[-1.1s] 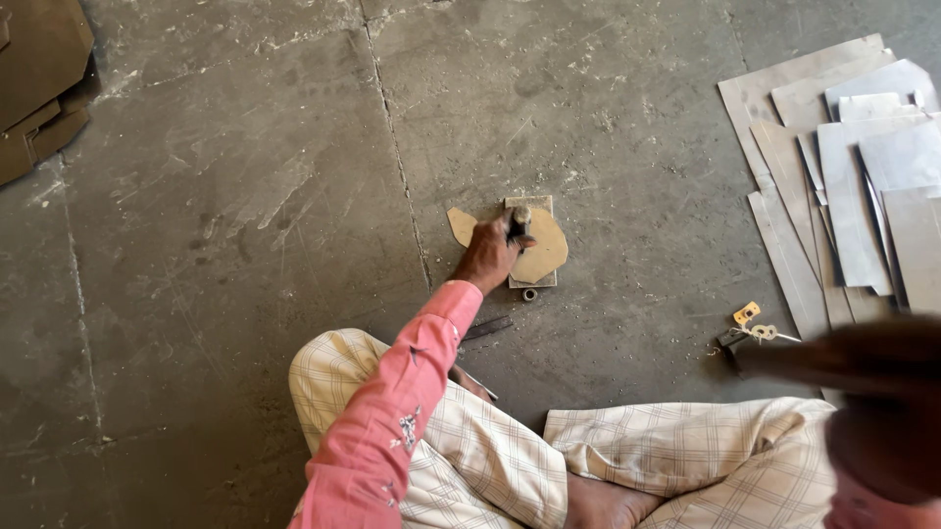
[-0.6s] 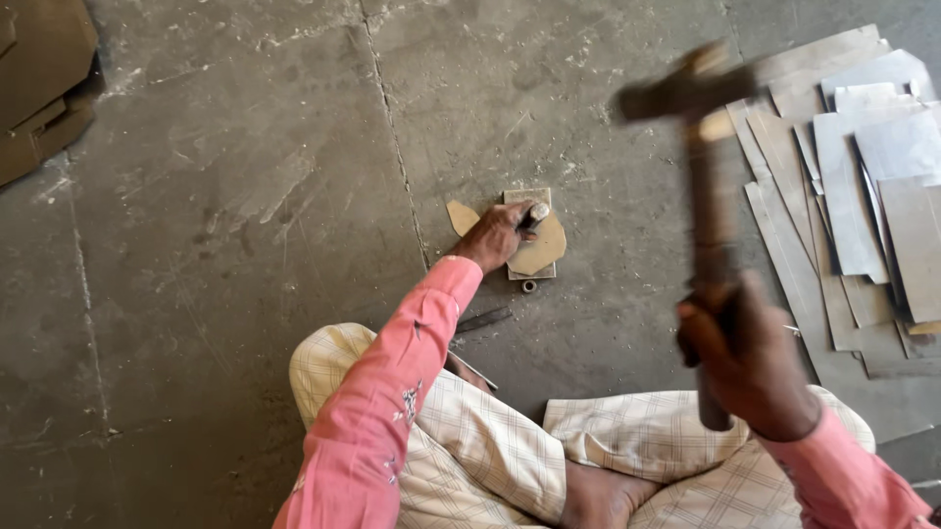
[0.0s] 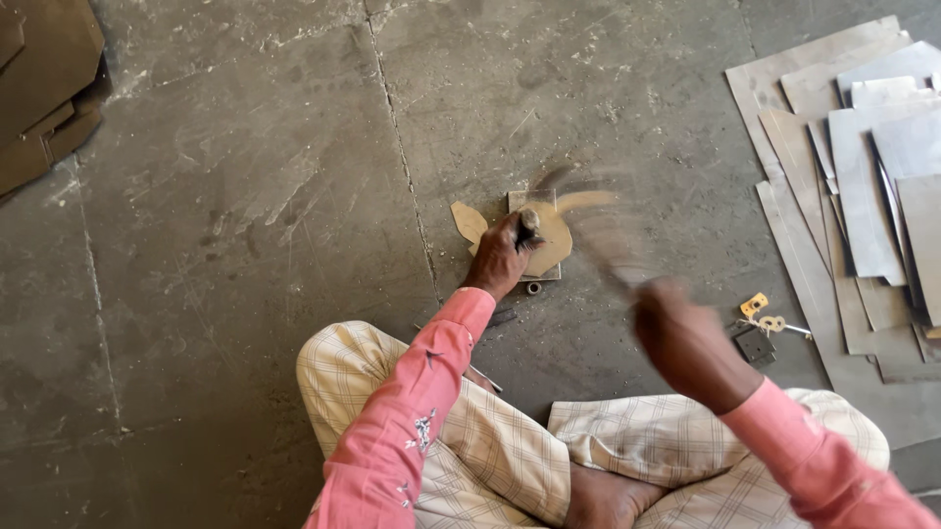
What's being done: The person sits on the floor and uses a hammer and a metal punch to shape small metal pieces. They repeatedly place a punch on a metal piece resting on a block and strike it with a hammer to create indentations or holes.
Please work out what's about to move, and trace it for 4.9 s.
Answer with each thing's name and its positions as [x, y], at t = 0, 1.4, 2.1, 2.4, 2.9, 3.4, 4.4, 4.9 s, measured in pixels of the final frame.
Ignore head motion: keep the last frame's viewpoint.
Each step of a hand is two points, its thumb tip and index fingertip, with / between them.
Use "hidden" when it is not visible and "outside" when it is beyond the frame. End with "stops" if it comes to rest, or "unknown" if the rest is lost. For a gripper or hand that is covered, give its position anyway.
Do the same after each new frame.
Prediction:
ball-peen hammer with wooden handle: [606, 242] [652, 242] [661, 262] [672, 288] [799, 243] [610, 265] [627, 273] [866, 394]
steel punch: [526, 228] [503, 229] [508, 228] [517, 220] [520, 224] [517, 233] [526, 231] [534, 235]
left hand: [543, 243]/[528, 222] [521, 239]/[509, 228] [525, 234]/[515, 226] [532, 231]/[518, 215] [534, 237]/[523, 225] [528, 243]/[522, 226] [523, 230]/[533, 235] [523, 237]/[542, 232]
right hand: [637, 327]/[651, 321] [660, 327]/[671, 324] [661, 344]/[682, 345] [675, 367]/[689, 373] [732, 363]/[740, 360] [639, 342]/[663, 344] [640, 348]/[661, 346] [708, 363]/[720, 358]

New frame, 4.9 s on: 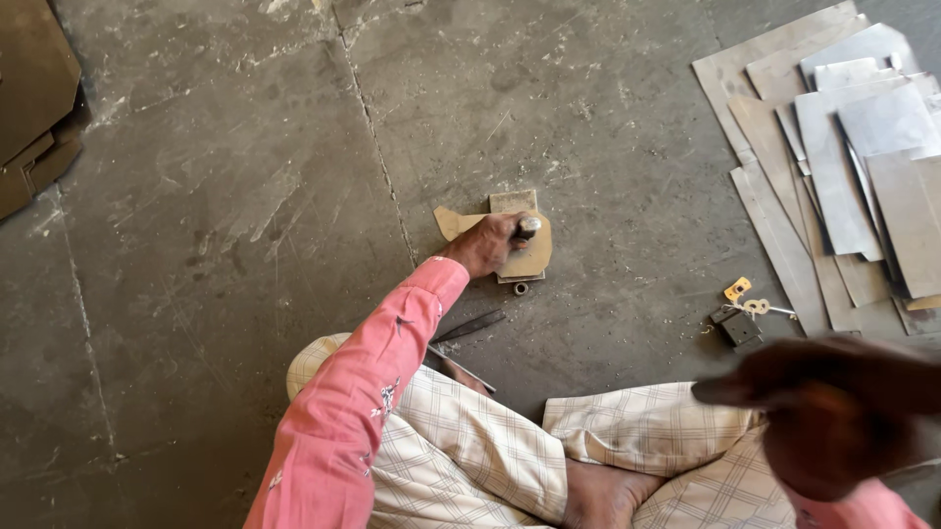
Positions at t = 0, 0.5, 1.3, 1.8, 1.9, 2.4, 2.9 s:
ball-peen hammer with wooden handle: [860, 379] [656, 279] [704, 251] [578, 267] [580, 257] [587, 208] [599, 192]
steel punch: [526, 229] [496, 221] [502, 232] [510, 242] [497, 246] [490, 217] [534, 215]
left hand: [516, 232]/[534, 226] [518, 228]/[509, 221] [532, 238]/[510, 225] [527, 247]/[508, 235] [512, 238]/[499, 234] [498, 217]/[496, 214] [541, 224]/[542, 218]
right hand: [702, 353]/[714, 347] [650, 350]/[670, 351] [685, 359]/[690, 350] [615, 327]/[632, 325] [595, 321]/[616, 315] [557, 259]/[571, 248] [571, 243]/[583, 229]

